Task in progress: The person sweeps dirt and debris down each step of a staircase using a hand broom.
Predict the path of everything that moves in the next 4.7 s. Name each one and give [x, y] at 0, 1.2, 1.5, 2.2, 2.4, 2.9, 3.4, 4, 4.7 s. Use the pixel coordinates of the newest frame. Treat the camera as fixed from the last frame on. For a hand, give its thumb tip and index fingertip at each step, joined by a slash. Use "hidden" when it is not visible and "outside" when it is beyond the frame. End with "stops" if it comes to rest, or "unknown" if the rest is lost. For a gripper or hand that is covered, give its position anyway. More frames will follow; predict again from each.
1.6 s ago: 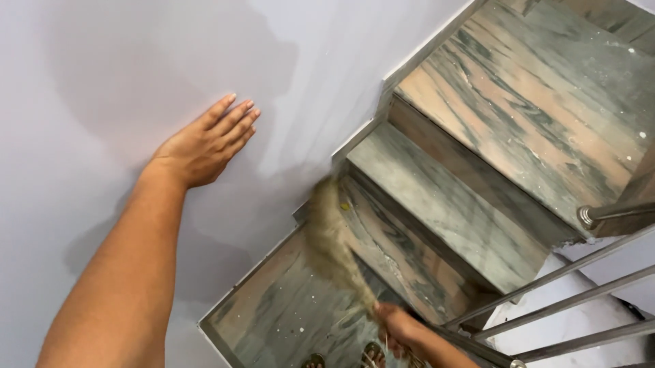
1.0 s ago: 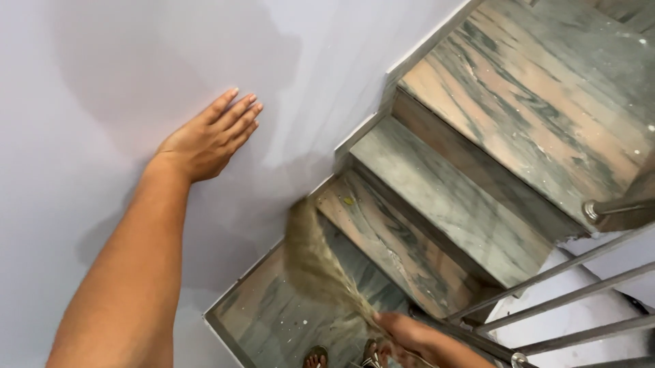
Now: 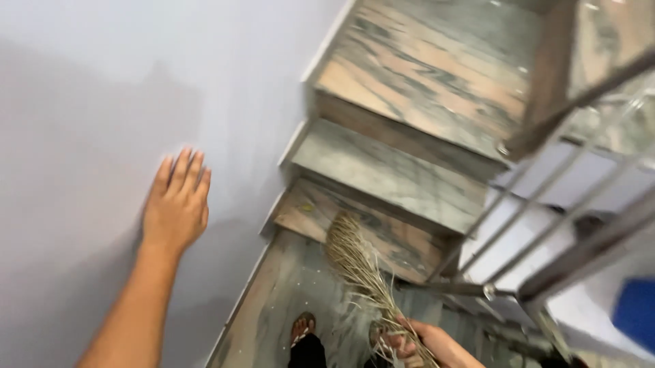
straw hand broom: [372, 285] [383, 268] [343, 310] [346, 318] [372, 324] [400, 295] [420, 321] [427, 332] [402, 343]
left hand: [205, 198]/[208, 169] [239, 304]/[241, 280] [272, 304]/[274, 281] [292, 308]/[297, 286] [294, 312]/[298, 289] [292, 318]/[296, 295] [296, 314]/[299, 292] stops
right hand: [401, 320]/[390, 325] [372, 269]/[362, 269] [344, 350]/[340, 344] [352, 363]/[347, 354] [358, 366]/[357, 352] [389, 314]/[389, 308] [400, 360]/[409, 346] outside/[426, 361] outside

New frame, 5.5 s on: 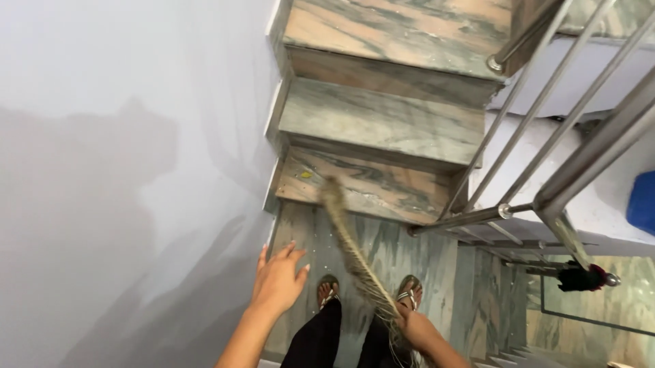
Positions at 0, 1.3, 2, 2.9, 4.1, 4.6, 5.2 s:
straw hand broom: [363, 271] [410, 212] [384, 187] [406, 180] [357, 166] [371, 159] [351, 166]
left hand: [304, 270]/[302, 251] [356, 245]/[344, 232] [360, 271]/[346, 262] [389, 286]/[373, 277] [398, 276]/[381, 273] [399, 274]/[382, 271] [403, 273]/[386, 270]
right hand: [400, 319]/[401, 300] [476, 247]/[469, 231] [429, 205]/[422, 195] [445, 189]/[441, 179] [391, 177]/[385, 171] [412, 176]/[406, 172] [383, 172]/[376, 165]

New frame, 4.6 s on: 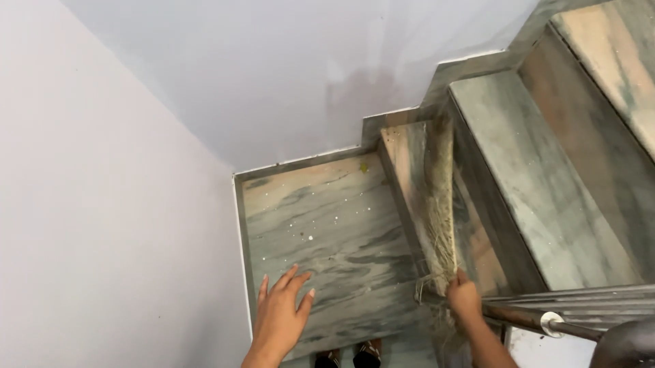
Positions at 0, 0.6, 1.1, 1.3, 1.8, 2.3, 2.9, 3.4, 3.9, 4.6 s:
straw hand broom: [441, 223] [420, 205] [427, 207] [433, 219] [444, 212] [448, 207] [441, 238] [394, 241] [392, 239] [389, 223]
left hand: [312, 292]/[308, 273] [315, 296]/[311, 277] [322, 290]/[318, 271] [320, 289]/[316, 270] [322, 291]/[317, 272] [323, 291]/[319, 273] [324, 290]/[321, 270] [323, 292]/[318, 273] [325, 294]/[321, 275] [329, 292]/[325, 272]
right hand: [450, 281]/[451, 273] [435, 244]/[438, 234] [447, 250]/[442, 242] [453, 271]/[453, 260] [456, 263]/[456, 253] [460, 263]/[458, 256] [451, 290]/[449, 279] [435, 303]/[434, 288] [433, 299]/[433, 284] [421, 267]/[414, 260]

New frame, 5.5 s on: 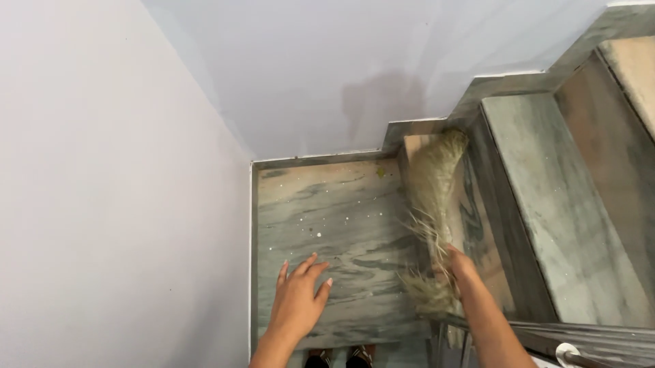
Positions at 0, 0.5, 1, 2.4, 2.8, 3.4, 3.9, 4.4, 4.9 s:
straw hand broom: [433, 213] [433, 242] [416, 207] [316, 193] [426, 173] [369, 170] [401, 198] [467, 168] [356, 227]
left hand: [329, 280]/[327, 262] [330, 281]/[328, 263] [320, 284]/[318, 265] [285, 304]/[280, 284] [280, 301]/[274, 283] [294, 292]/[290, 273] [295, 285]/[289, 268] [279, 293]/[273, 274] [238, 295]/[235, 277]
right hand: [448, 249]/[435, 250] [442, 309]/[443, 302] [419, 234]/[411, 240] [352, 223]/[345, 212] [461, 193]/[466, 193] [414, 197]/[415, 194] [435, 208]/[434, 203] [499, 191]/[507, 191] [406, 245]/[402, 243]

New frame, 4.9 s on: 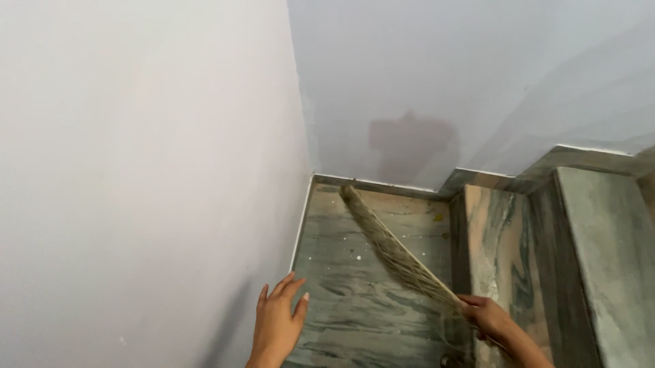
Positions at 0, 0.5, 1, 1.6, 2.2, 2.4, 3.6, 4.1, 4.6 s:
straw hand broom: [409, 268] [342, 273] [363, 229] [355, 292] [346, 317] outside outside outside outside
left hand: [305, 296]/[302, 278] [259, 304]/[258, 286] [271, 298]/[270, 279] [255, 304]/[254, 285] [265, 298]/[263, 279] [278, 294]/[275, 277] [347, 360]/[353, 337] outside outside/[355, 353]
right hand: [460, 302]/[454, 299] [380, 286]/[382, 294] [396, 252]/[396, 263] [411, 311]/[415, 321] [390, 321]/[395, 335] outside outside outside outside

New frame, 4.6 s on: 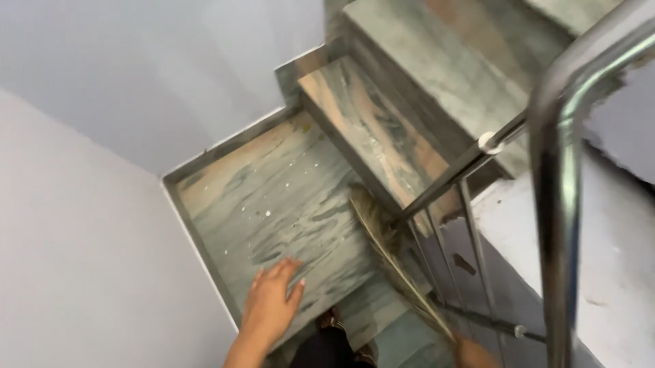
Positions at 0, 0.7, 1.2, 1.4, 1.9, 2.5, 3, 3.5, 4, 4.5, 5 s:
straw hand broom: [404, 278] [386, 258] [388, 231] [380, 251] [392, 223] [360, 233] [408, 201] [335, 199] [356, 199] [381, 183] [329, 196]
left hand: [302, 281]/[300, 258] [308, 301]/[301, 278] [299, 310]/[289, 289] [293, 311]/[284, 291] [287, 302]/[274, 283] [285, 300]/[273, 281] [297, 289]/[286, 272] [289, 286]/[272, 269] [295, 278]/[280, 262] [287, 279]/[274, 264] [289, 276]/[276, 261]
right hand: [459, 338]/[452, 325] [429, 307]/[424, 295] [437, 291]/[439, 283] [432, 301]/[433, 299] [435, 275]/[438, 270] [408, 270]/[413, 266] [440, 243]/[440, 234] [385, 216]/[378, 213] [394, 229]/[392, 222] [400, 215]/[399, 216] [377, 220]/[372, 212]

